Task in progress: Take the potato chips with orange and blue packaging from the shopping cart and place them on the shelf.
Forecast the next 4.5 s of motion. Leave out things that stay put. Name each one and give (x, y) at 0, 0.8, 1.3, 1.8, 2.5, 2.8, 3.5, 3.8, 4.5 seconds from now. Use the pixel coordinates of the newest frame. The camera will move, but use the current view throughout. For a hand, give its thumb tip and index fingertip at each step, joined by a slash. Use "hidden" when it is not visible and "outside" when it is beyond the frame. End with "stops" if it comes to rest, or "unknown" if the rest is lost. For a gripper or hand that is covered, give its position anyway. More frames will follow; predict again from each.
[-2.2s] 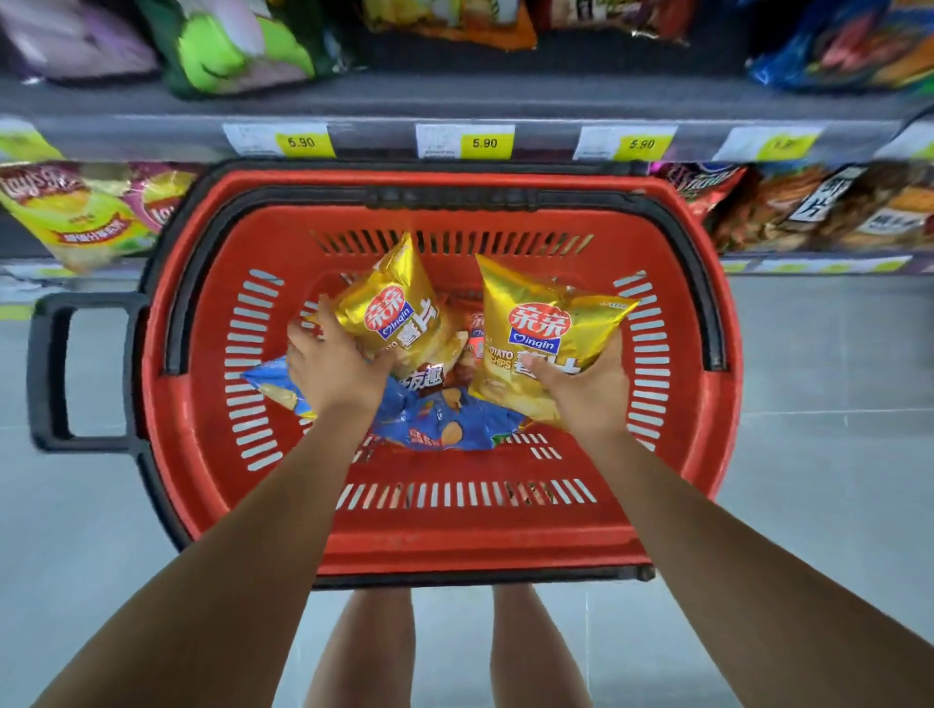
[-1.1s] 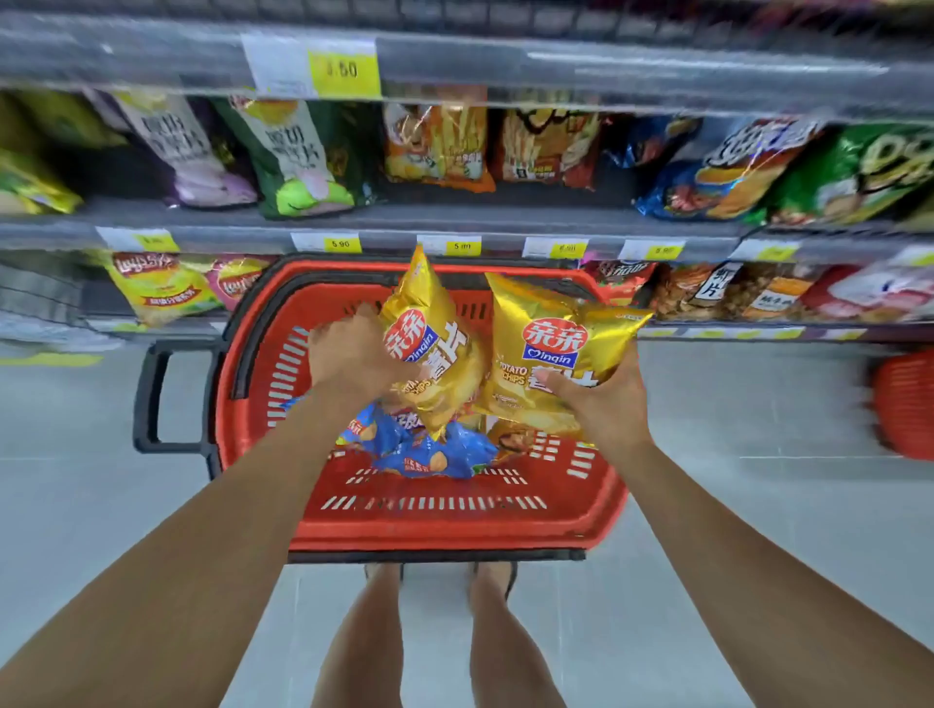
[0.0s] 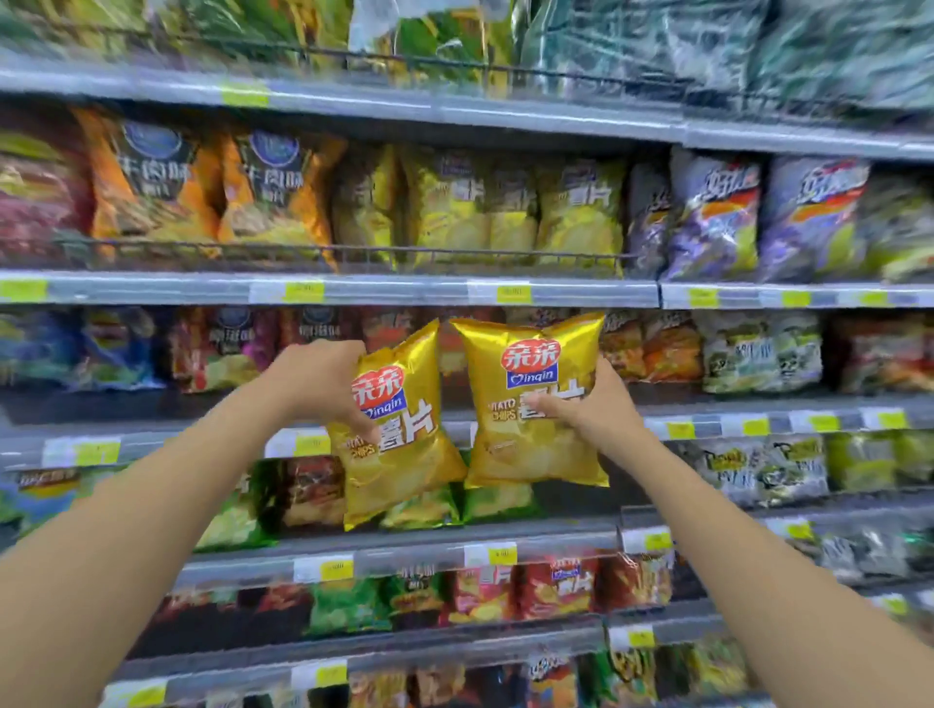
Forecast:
yellow Qinqin chip bag: (394, 426) (379, 322) (441, 336) (427, 310) (425, 213) (396, 195) (403, 191) (392, 195) (395, 250)
yellow Qinqin chip bag: (533, 401) (538, 152) (521, 196) (522, 190) (516, 192) (505, 188) (502, 200) (503, 202) (513, 251)
left hand: (388, 441)/(358, 376) (354, 308)/(353, 257) (427, 323)/(417, 279) (421, 295)/(405, 253) (440, 254)/(380, 158) (418, 229)/(344, 143) (423, 234)/(368, 161) (410, 238)/(349, 173) (457, 457)/(436, 411)
right hand: (522, 395)/(560, 350) (526, 173)/(580, 144) (512, 197)/(528, 196) (484, 211)/(525, 171) (422, 193)/(442, 184) (460, 181)/(524, 152) (478, 229)/(530, 176) (478, 232)/(530, 178) (481, 461)/(483, 422)

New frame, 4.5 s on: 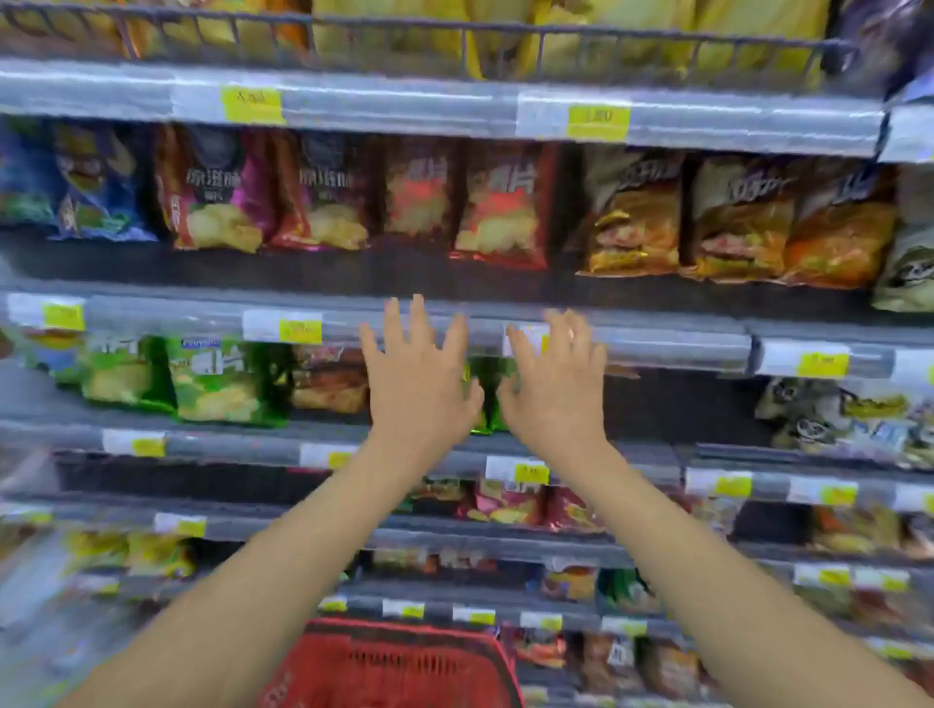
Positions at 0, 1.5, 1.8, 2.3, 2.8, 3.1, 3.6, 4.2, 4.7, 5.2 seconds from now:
blue Lay's chip bag: hidden outside outside outside (228, 675) (175, 612) (102, 440) (5, 227) (26, 226) (59, 195)
blue Lay's chip bag: hidden outside outside outside outside (346, 653) (233, 447) (208, 325) (200, 292) (200, 240)
left hand: (477, 382)/(455, 316) outside outside outside/(282, 681) (252, 687)/(248, 604) (203, 612)/(201, 518) (127, 438)/(127, 344) (34, 222)/(30, 129) (36, 194)/(53, 130) (61, 152)/(90, 132)
right hand: (511, 388)/(522, 335) outside outside outside (370, 695)/(416, 660) (366, 595)/(409, 569) (222, 345)/(269, 360) (176, 227)/(242, 251) (199, 218)/(212, 237) (218, 168)/(198, 191)

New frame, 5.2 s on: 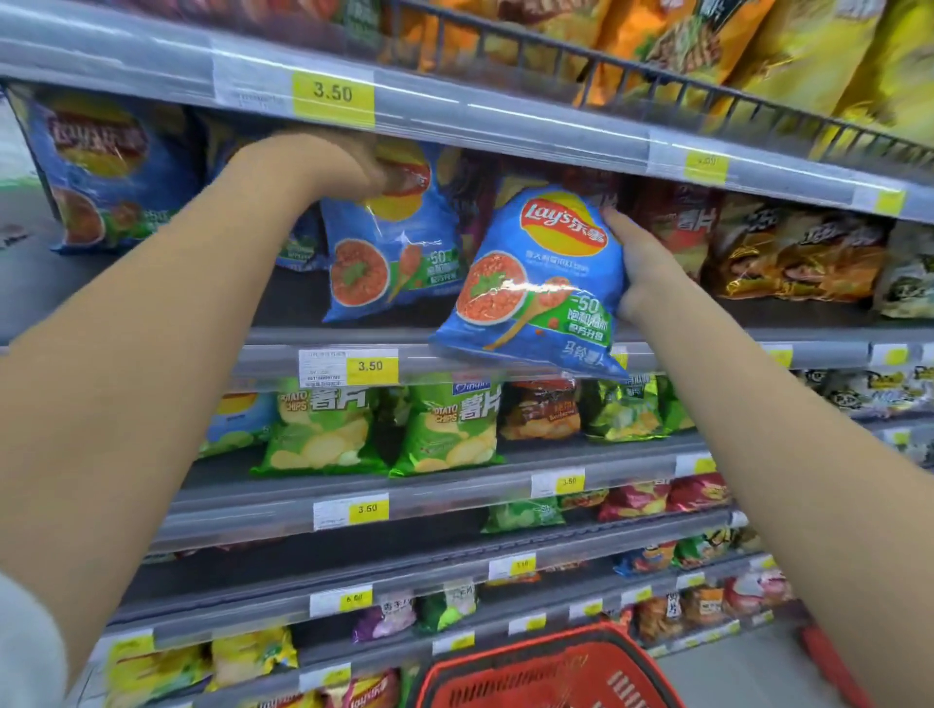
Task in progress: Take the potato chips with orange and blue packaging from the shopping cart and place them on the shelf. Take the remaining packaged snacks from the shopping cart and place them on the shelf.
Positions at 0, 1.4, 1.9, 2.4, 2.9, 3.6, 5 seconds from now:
blue Lay's chip bag: (391, 226) (161, 196) (140, 191) (115, 186) hidden hidden hidden
blue Lay's chip bag: (543, 277) (300, 208) (285, 197) (278, 196) hidden hidden hidden
left hand: (423, 180)/(402, 153) (190, 240)/(91, 150) unknown
right hand: (600, 211)/(575, 232) (267, 235)/(348, 178) (256, 245)/(335, 171) (276, 239)/(348, 189) (538, 518)/(540, 469) outside outside

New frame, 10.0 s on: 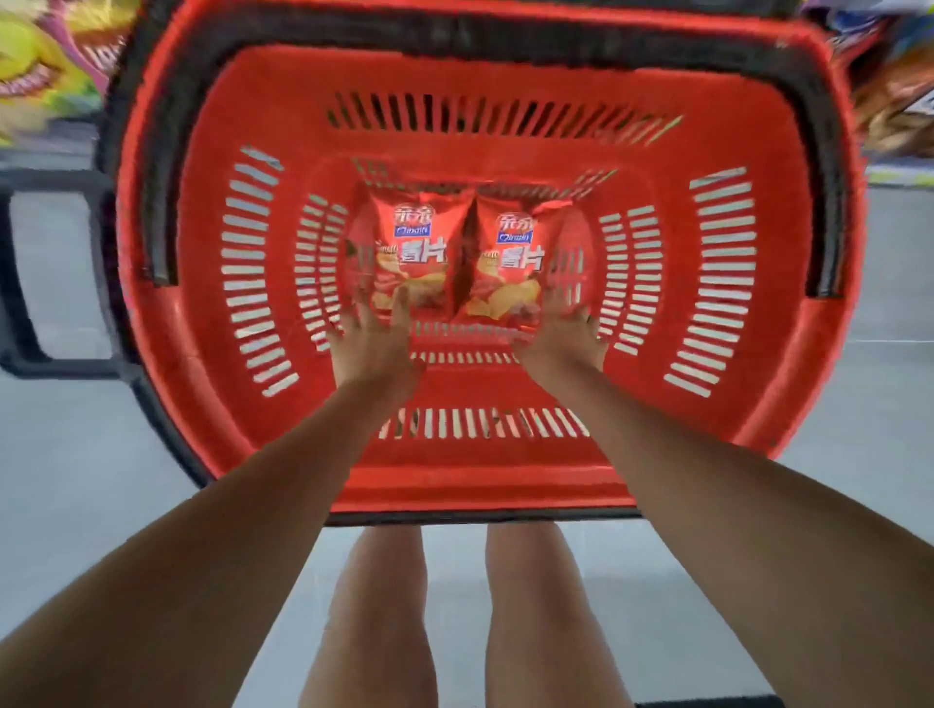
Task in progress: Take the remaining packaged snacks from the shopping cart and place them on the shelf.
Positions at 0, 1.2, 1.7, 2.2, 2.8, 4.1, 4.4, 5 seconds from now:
red Qinqin chip bag: (414, 253) (393, 250) hidden hidden hidden hidden hidden hidden
red Qinqin chip bag: (512, 260) (617, 279) hidden hidden hidden hidden hidden hidden
left hand: (415, 355)/(397, 278) (445, 343)/(356, 170) unknown
right hand: (513, 337)/(553, 284) (581, 327)/(675, 204) unknown

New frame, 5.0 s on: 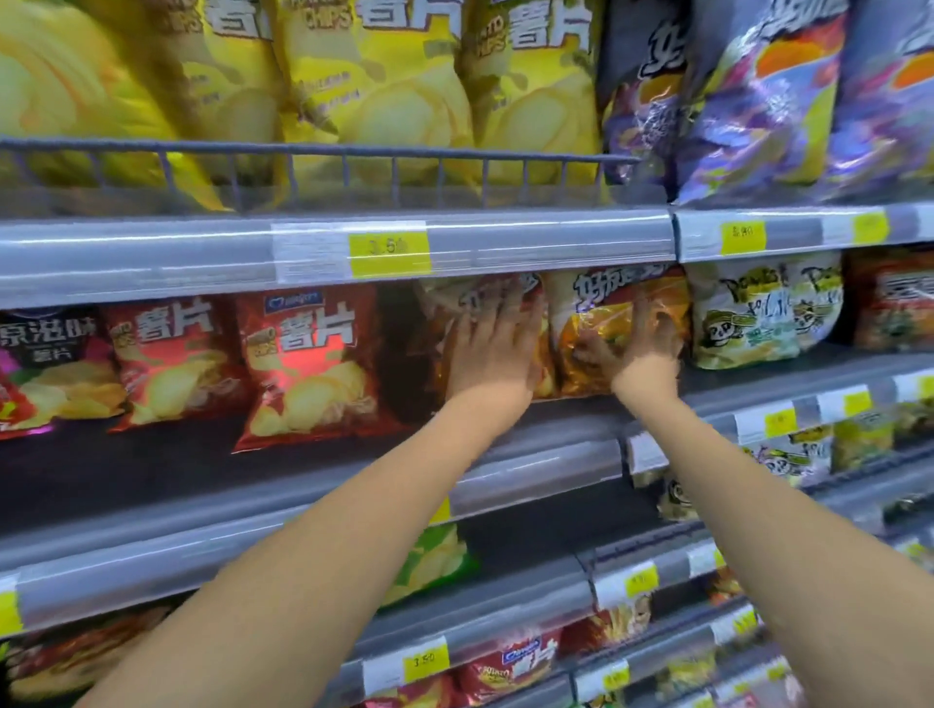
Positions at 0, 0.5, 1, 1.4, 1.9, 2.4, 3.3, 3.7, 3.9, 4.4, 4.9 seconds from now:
orange and cream chip bag: (616, 328) (601, 326) (592, 326) (592, 325) (590, 319) (600, 323) stops
red Qinqin chip bag: (309, 365) (309, 365) (309, 365) (309, 365) (309, 365) (309, 365) (282, 356) (281, 356) (275, 358) (242, 364) (129, 386)
left hand: (533, 358)/(540, 293) (549, 349)/(529, 276) (543, 357)/(526, 279) (541, 354)/(520, 274) (546, 354)/(521, 276) (323, 382)/(275, 331) (89, 422)/(30, 317) (76, 417)/(46, 330) (55, 406)/(3, 318) outside outside
right hand: (586, 330)/(643, 292) (574, 323)/(624, 283) (574, 313)/(640, 304) (543, 327)/(593, 268) (545, 318)/(595, 269) (351, 372)/(391, 299) (255, 382)/(323, 296) (270, 381)/(337, 296) (267, 384)/(336, 297) (247, 387)/(325, 296) outside

